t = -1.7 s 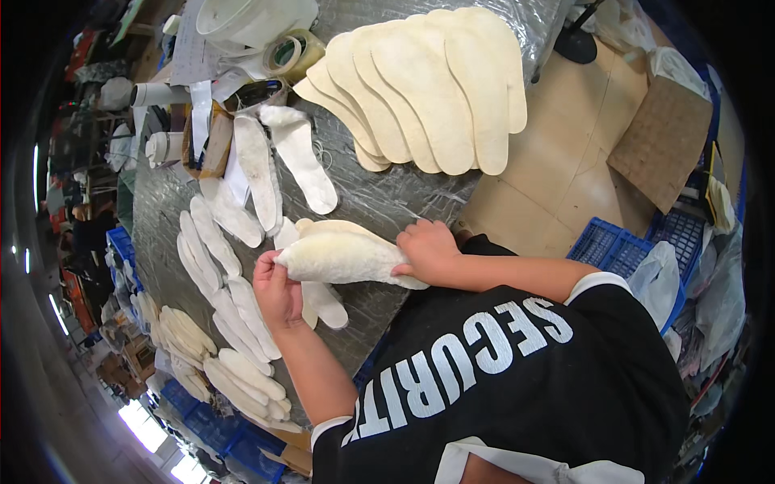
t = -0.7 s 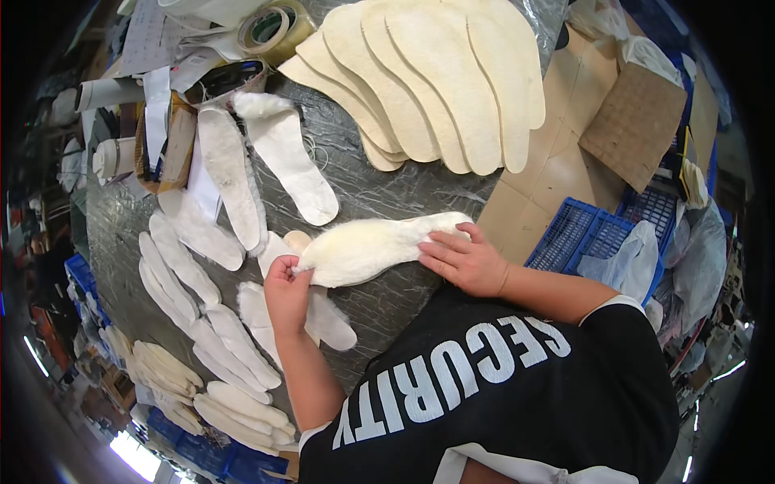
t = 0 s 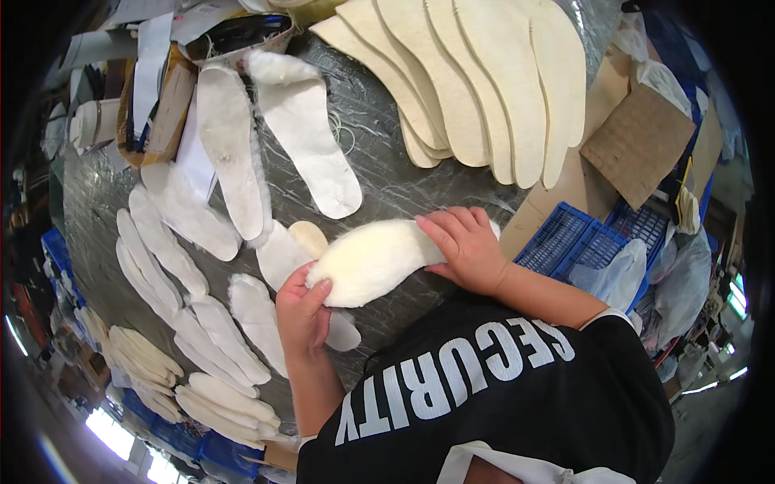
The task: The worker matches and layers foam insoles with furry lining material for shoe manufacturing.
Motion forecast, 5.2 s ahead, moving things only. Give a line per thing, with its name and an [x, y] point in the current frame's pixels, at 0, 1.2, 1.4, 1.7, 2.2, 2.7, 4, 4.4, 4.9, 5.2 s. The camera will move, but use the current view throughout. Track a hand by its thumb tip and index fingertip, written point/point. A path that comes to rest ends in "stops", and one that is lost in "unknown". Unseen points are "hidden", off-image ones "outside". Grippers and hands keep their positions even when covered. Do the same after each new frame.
white furry insole lining: [390, 252] [397, 243] [394, 250] [408, 290] [432, 300] [434, 294] [438, 283] [438, 274] [443, 283] [445, 288]
cream foam insole: hidden hidden hidden [427, 331] [420, 335] [435, 329] [442, 309] [435, 326] [457, 312] [462, 312]
left hand: [324, 279]/[321, 262] [345, 265]/[330, 249] [333, 266]/[322, 246] [326, 327]/[320, 286] [354, 325]/[336, 302] [416, 310]/[415, 305] [428, 312]/[428, 307] [412, 302]/[407, 297] [436, 329]/[438, 325] [445, 331]/[445, 330]
right hand: [433, 270]/[418, 221] [430, 265]/[413, 205] [458, 263]/[417, 218] [483, 304]/[429, 258] [483, 326]/[434, 287] [506, 319]/[448, 272] [464, 287]/[460, 274] [467, 307]/[466, 304] [467, 270]/[473, 264] [473, 268]/[471, 266]

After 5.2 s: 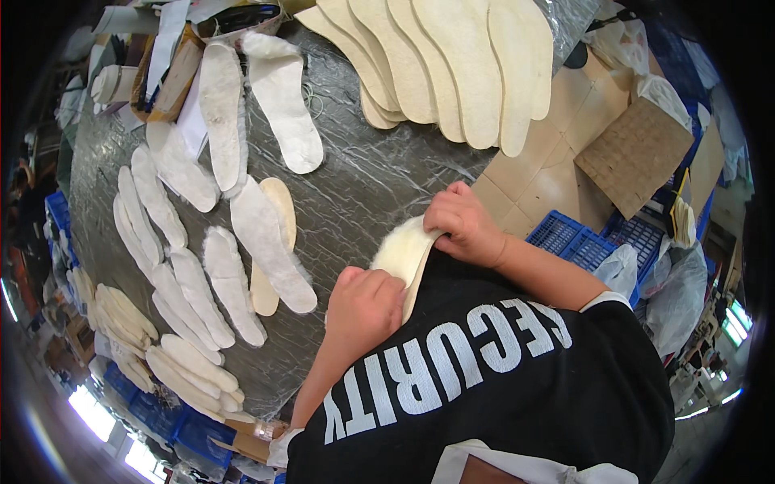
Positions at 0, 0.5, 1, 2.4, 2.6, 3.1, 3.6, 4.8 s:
white furry insole lining: [401, 250] [403, 260] [405, 262] [402, 266] [398, 264] [402, 268] [402, 283] [398, 303]
cream foam insole: [417, 276] [422, 284] [424, 288] [420, 292] [421, 297] [410, 298] [418, 305] [413, 313]
left hand: [398, 295]/[397, 291] [408, 300]/[403, 296] [412, 301]/[410, 299] [409, 308]/[407, 306] [412, 310]/[408, 307] [384, 314]/[382, 299] [404, 323]/[400, 314] [400, 331]/[394, 326]
right hand: [434, 237]/[429, 230] [429, 281]/[430, 253] [429, 274]/[426, 256] [426, 287]/[421, 271] [426, 290]/[419, 282] [433, 267]/[432, 265] [429, 295]/[424, 278] [423, 300]/[419, 286]

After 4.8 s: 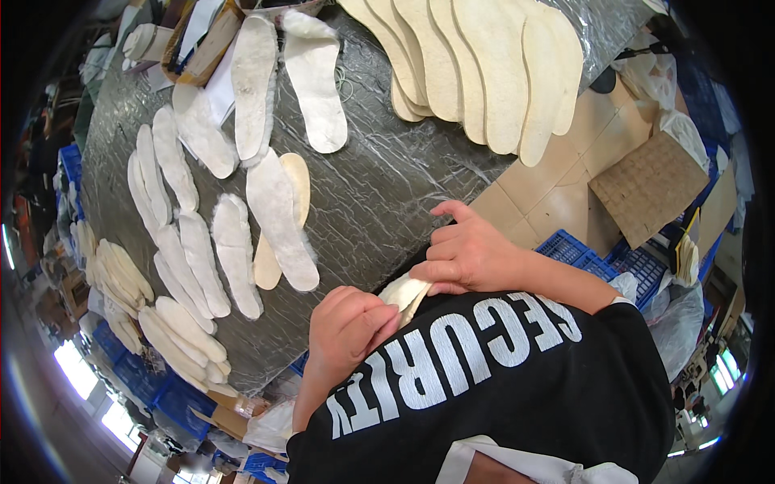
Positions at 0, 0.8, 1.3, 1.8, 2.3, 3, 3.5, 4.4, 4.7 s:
white furry insole lining: [401, 290] [385, 268] [387, 262] [390, 259] [381, 254] [392, 197] [435, 245] [431, 277] [391, 271]
cream foam insole: [414, 302] [397, 281] [401, 274] [404, 275] [401, 263] [423, 183] [445, 230] [437, 259] [386, 255]
left hand: [399, 318]/[394, 311] [355, 307]/[344, 269] [395, 292]/[376, 257] [390, 278]/[383, 261] [409, 287]/[381, 255] [350, 204]/[317, 151] [383, 233]/[369, 197] [367, 270]/[366, 259] [356, 274]/[350, 265]
right hand: [425, 292]/[423, 278] [429, 261]/[432, 253] [426, 262]/[431, 253] [427, 264]/[431, 252] [418, 246]/[417, 240] [395, 134]/[391, 142] [369, 202]/[359, 219] [383, 221]/[368, 252] [400, 264]/[419, 246]

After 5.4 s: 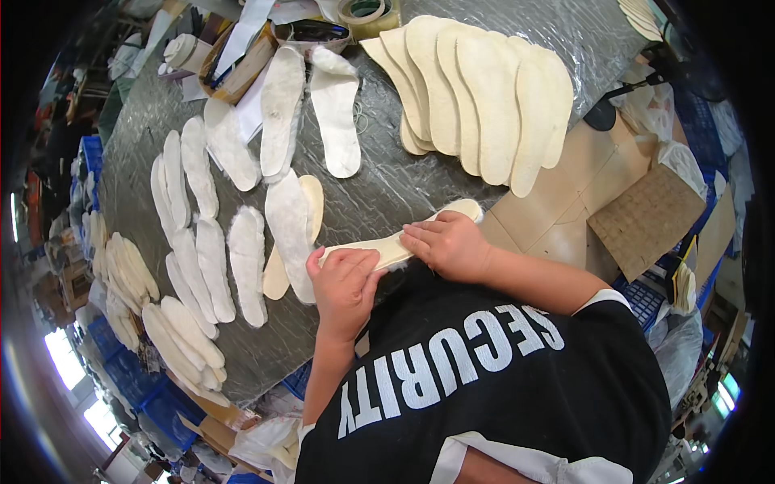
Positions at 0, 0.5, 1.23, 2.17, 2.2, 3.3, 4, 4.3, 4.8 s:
white furry insole lining: [392, 264] [392, 261] hidden [276, 277] [266, 278] [193, 335] stops
white furry insole lining: [289, 234] [289, 234] [289, 234] [289, 234] [289, 234] [313, 233] [313, 276] [318, 258] [299, 265]
cream foam insole marked 6: [312, 213] [312, 213] [312, 213] [312, 213] [312, 213] [312, 213] [356, 253] [402, 253] [352, 330]
left hand: [378, 272]/[375, 257] [381, 277]/[366, 260] [403, 255]/[379, 219] [316, 275]/[318, 262] [306, 282]/[306, 265] [324, 272]/[306, 260] [305, 313]/[313, 273] [311, 303]/[286, 271] [330, 321]/[304, 284]
right hand: [420, 258]/[406, 240] [434, 247]/[425, 233] [397, 245]/[383, 211] [370, 295]/[342, 291] [366, 295]/[338, 290] [354, 242]/[354, 230] [397, 213]/[396, 211] [468, 216]/[461, 210] [398, 243]/[398, 244]

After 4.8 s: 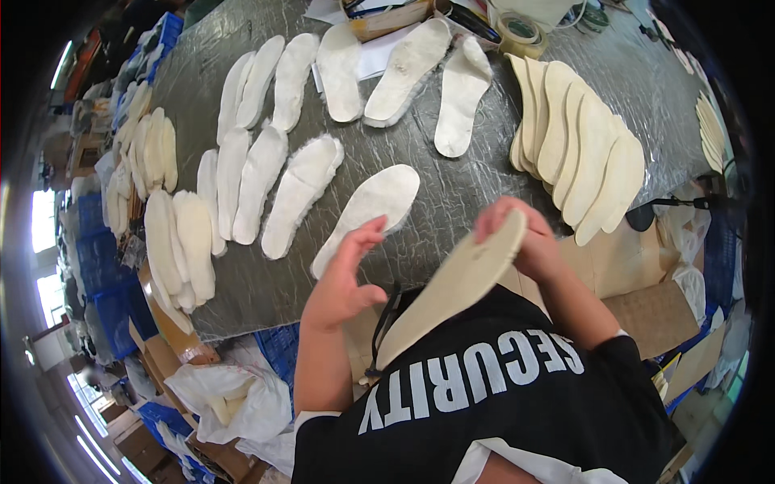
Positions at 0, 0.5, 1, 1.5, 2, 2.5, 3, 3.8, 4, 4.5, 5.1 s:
white furry insole lining: [367, 213] [367, 213] [367, 213] [367, 213] hidden hidden hidden [378, 195] [371, 196] stops
cream foam insole marked 6: [454, 288] [377, 284] [374, 199] [383, 198] [392, 182] [392, 184] [394, 183] [393, 185] [384, 184] stops
left hand: [388, 280]/[374, 233] [388, 355]/[356, 310] [372, 271]/[342, 230] [378, 268]/[355, 223] [379, 264]/[354, 220] [376, 268]/[358, 220] [380, 266]/[362, 219] [391, 276]/[375, 228] [368, 252]/[351, 229] [360, 234]/[356, 231] [364, 225]/[357, 226]
right hand: [497, 232]/[495, 233] [379, 277]/[373, 267] [429, 209]/[419, 190] [427, 210]/[409, 189] [424, 209]/[407, 189] [426, 210]/[407, 191] [427, 211]/[411, 192] [435, 211]/[439, 217] [440, 211]/[445, 216] [445, 212]/[451, 219] [449, 214]/[455, 206]

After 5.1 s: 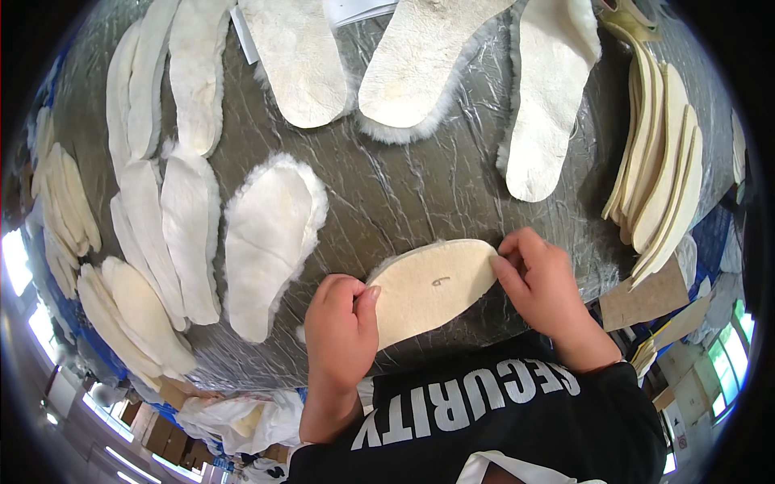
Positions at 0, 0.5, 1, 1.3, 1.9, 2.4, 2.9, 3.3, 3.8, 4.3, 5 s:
white furry insole lining: [385, 265] [366, 281] [359, 305] [358, 309] [364, 293] [370, 293] [370, 292] [371, 295] [370, 300] [372, 322] [391, 329]
cream foam insole marked 6: [421, 294] [406, 299] [433, 303] [429, 308] [424, 305] [425, 308] [428, 305] [431, 304] [431, 308] [440, 316] [442, 320]
left hand: [371, 292]/[362, 295] [349, 309]/[329, 296] [356, 333]/[353, 325] [326, 321]/[326, 311] [353, 316]/[357, 315] [359, 320]/[364, 322] [360, 322]/[366, 323] [364, 327]/[367, 328] [361, 334]/[361, 331] [386, 354]/[370, 328] [384, 352]/[368, 343]
right hand: [496, 267]/[504, 253] [446, 328]/[399, 265] [402, 342]/[376, 309] [397, 328]/[390, 319] [396, 302]/[390, 296] [405, 297]/[402, 291] [407, 293]/[402, 286] [405, 293]/[398, 287] [405, 298]/[403, 292] [405, 321]/[398, 315] [407, 341]/[395, 308]

